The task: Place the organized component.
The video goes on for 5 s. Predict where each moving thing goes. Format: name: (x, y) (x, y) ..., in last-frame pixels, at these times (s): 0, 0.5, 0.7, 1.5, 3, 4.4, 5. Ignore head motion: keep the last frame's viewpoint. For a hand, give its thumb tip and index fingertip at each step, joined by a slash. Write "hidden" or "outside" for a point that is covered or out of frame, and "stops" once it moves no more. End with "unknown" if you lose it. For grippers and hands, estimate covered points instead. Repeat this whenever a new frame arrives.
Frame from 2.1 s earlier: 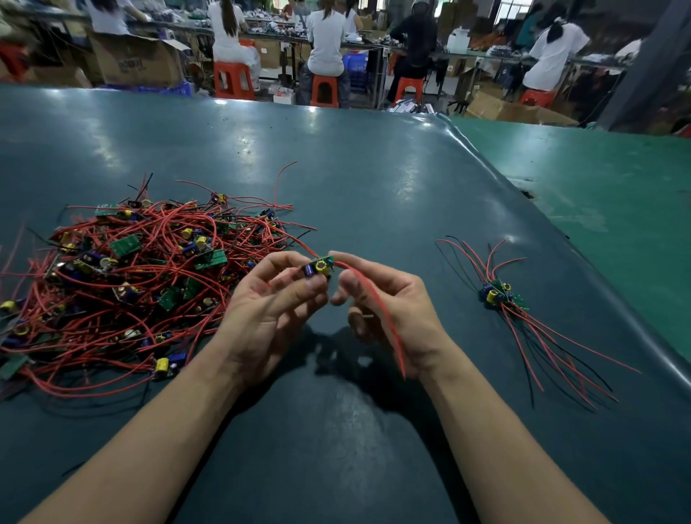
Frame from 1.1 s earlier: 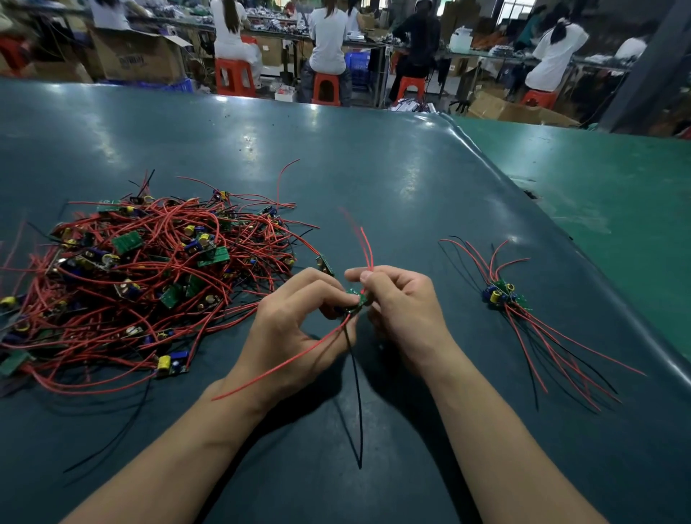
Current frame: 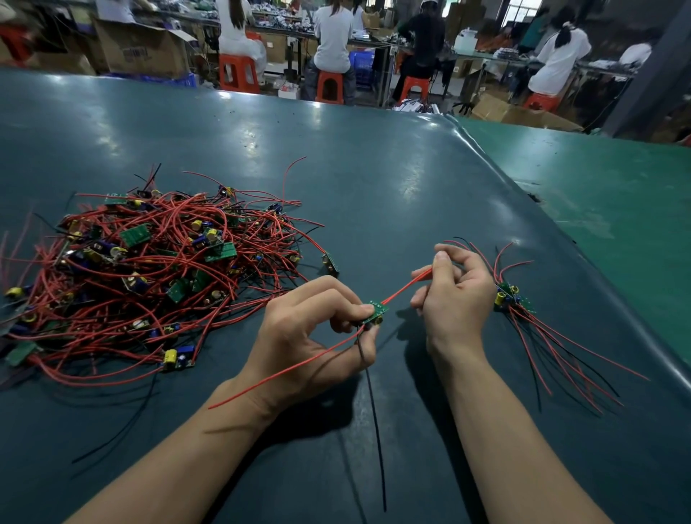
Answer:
small green circuit board with red and black wires: (374, 312) (334, 259) (332, 278) (481, 289) stops
small green circuit board with red and black wires: (329, 265) (329, 265) (329, 265) (329, 265) (349, 287) (357, 335) (350, 305)
left hand: (370, 320)/(361, 316) (327, 261)/(324, 261) (329, 262)/(324, 290) (300, 296)/(298, 288) (343, 284)/(352, 276) (368, 327)/(360, 333) (350, 294)/(347, 305)
right hand: (442, 253)/(435, 254) (340, 285)/(334, 264) (326, 293)/(332, 256) (462, 256)/(429, 270) (353, 282)/(352, 247) (427, 245)/(412, 262) (365, 274)/(349, 284)

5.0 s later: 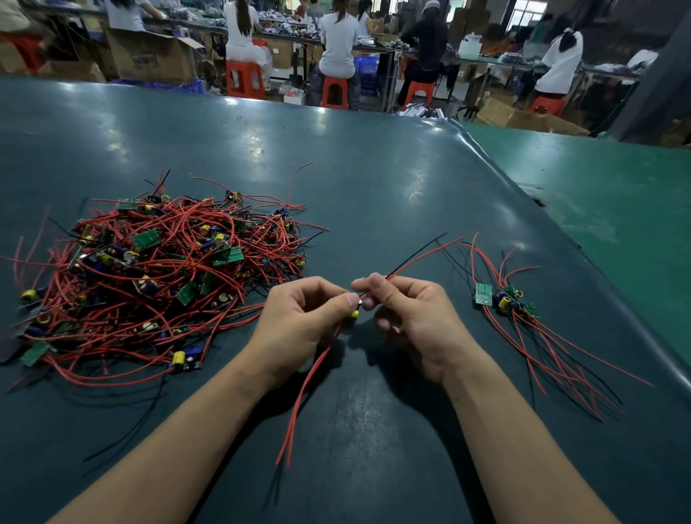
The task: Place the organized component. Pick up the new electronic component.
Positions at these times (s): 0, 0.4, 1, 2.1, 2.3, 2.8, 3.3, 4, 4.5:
small green circuit board with red and black wires: (355, 308) (359, 337) (361, 339) (365, 283) (352, 281) (357, 296) (362, 301) (335, 288) (501, 305)
left hand: (355, 298)/(352, 308) (367, 323)/(358, 332) (369, 328)/(357, 337) (371, 317)/(358, 276) (365, 295)/(353, 279) (370, 303)/(355, 296) (373, 307)/(355, 305) (334, 249)/(313, 319) (308, 278)/(294, 269)
right hand: (369, 278)/(354, 288) (434, 249)/(415, 262) (412, 255)/(401, 270) (374, 266)/(365, 271) (364, 269)/(357, 275) (409, 263)/(406, 261) (439, 261)/(433, 265) (328, 296)/(329, 284) (458, 251)/(431, 273)

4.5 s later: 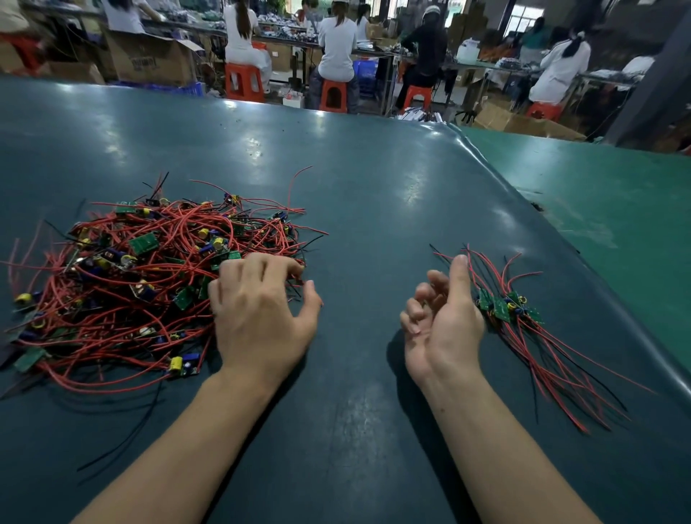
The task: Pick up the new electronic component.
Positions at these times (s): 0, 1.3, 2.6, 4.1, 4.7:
small green circuit board with red and black wires: hidden (308, 264) (355, 293) (361, 300) (354, 294)
left hand: (307, 282)/(293, 273) (319, 264)/(308, 247) (353, 297)/(346, 291) (360, 302)/(358, 296) (356, 299)/(353, 292)
right hand: (458, 256)/(430, 277) (411, 259)/(394, 278) (358, 286)/(365, 295) (416, 254)/(412, 272) (398, 259)/(381, 271)

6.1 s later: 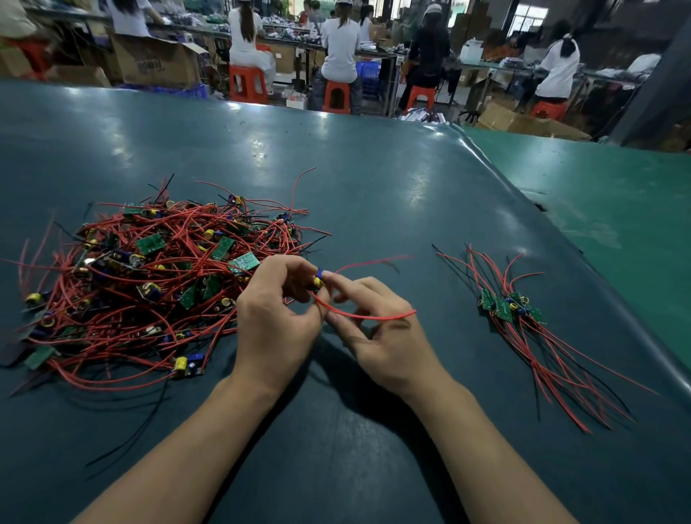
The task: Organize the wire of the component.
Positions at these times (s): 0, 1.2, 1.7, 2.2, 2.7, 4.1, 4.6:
small green circuit board with red and black wires: (316, 281) (341, 289) (339, 289) (329, 278) (329, 279) (497, 332) (497, 332)
small green circuit board with red and black wires: (244, 263) (244, 263) (244, 263) (244, 263) (244, 263) (255, 259) (361, 279)
left hand: (319, 285)/(312, 273) (348, 294)/(345, 277) (343, 291)/(340, 284) (327, 280)/(323, 279) (328, 281)/(323, 280) (256, 271)/(250, 248) (347, 287)/(338, 291)
right hand: (329, 313)/(326, 273) (373, 267)/(363, 269) (451, 245)/(436, 247) (374, 271)/(372, 263) (345, 296)/(357, 249) (447, 266)/(430, 277) (377, 269)/(371, 271)

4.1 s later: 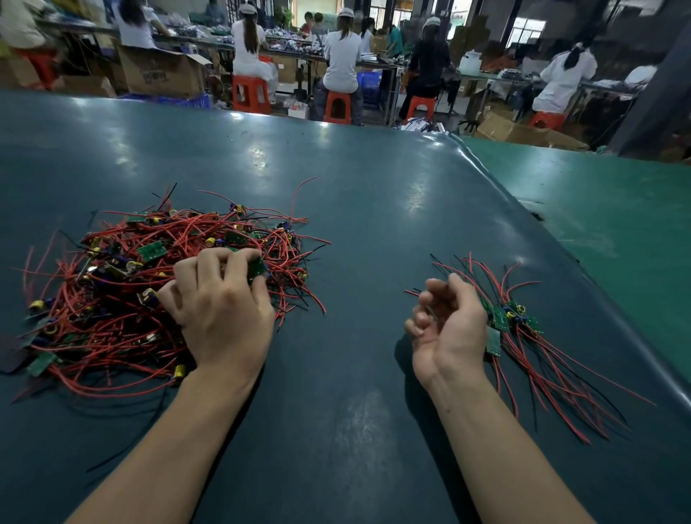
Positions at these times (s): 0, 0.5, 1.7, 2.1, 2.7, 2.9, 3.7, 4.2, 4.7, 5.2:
small green circuit board with red and black wires: (255, 268) (359, 288) (350, 290) (354, 296) (356, 298) (361, 303) (340, 295) (335, 289) (343, 290) (359, 322)
left hand: (256, 280)/(249, 257) (345, 296)/(336, 299) (355, 304)/(343, 294) unknown
right hand: (444, 275)/(427, 286) (374, 278)/(369, 280) (367, 283)/(361, 281) (377, 275)/(366, 296) (384, 275)/(370, 285) (417, 267)/(401, 275) (442, 257)/(423, 265) (430, 261)/(405, 278) (390, 269)/(370, 287) (380, 273)/(366, 286)

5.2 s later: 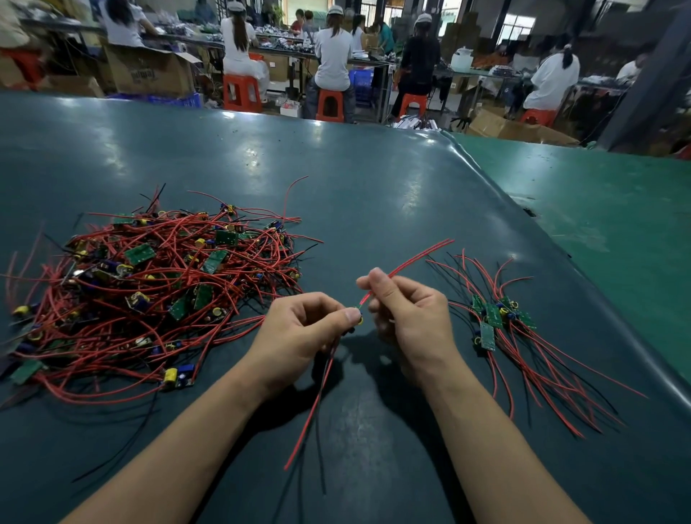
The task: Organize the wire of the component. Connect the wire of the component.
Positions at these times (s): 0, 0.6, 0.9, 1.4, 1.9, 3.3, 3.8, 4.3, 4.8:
small green circuit board with red and black wires: (352, 321) (330, 303) (302, 272) (348, 327) (349, 293) (458, 295) stops
small green circuit board with red and black wires: (215, 260) (215, 260) (215, 260) (215, 260) (215, 260) (215, 260) (238, 269) (342, 297) (353, 307)
left hand: (358, 315)/(353, 326) (335, 304)/(329, 315) (295, 263)/(316, 273) (354, 317)/(356, 337) (345, 299)/(354, 286) (280, 300)/(279, 297) (243, 283)/(227, 255) (330, 297)/(340, 281) (338, 306)/(332, 301)
right hand: (372, 271)/(359, 285) (439, 262)/(416, 275) (464, 254)/(382, 270) (384, 270)/(370, 284) (352, 297)/(345, 311) (403, 272)/(387, 278) (402, 274)/(386, 280) (371, 265)/(344, 285) (363, 285)/(373, 264)

